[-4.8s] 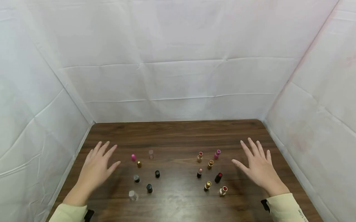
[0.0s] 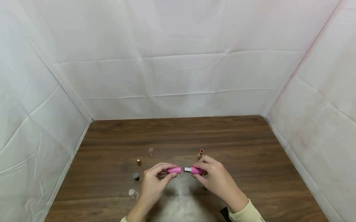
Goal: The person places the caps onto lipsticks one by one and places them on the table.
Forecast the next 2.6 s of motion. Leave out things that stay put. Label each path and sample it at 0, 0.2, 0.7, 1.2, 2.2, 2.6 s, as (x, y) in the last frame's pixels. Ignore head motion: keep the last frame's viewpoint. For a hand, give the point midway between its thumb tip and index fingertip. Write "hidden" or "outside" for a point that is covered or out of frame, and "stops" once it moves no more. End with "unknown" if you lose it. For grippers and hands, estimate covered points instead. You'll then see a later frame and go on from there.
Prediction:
pink lipstick tube: (194, 170) (193, 171) (191, 174) stops
right hand: (194, 170) (193, 171) (190, 173) (187, 175) stops

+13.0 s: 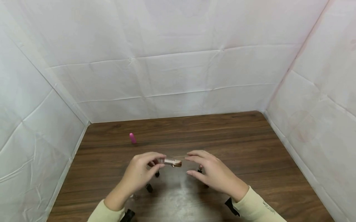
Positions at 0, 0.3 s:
clear pinkish lipstick cap: (166, 162) (158, 146)
rose gold lipstick tube: (176, 163) (165, 147)
left hand: (167, 159) (159, 144)
right hand: (187, 164) (193, 160)

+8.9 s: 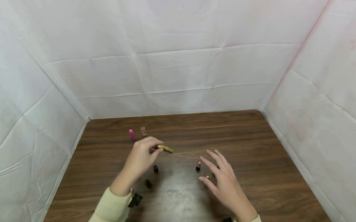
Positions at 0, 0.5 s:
gold lipstick cap: (163, 147) (155, 130)
gold lipstick tube: (170, 150) (157, 133)
left hand: (166, 146) (160, 131)

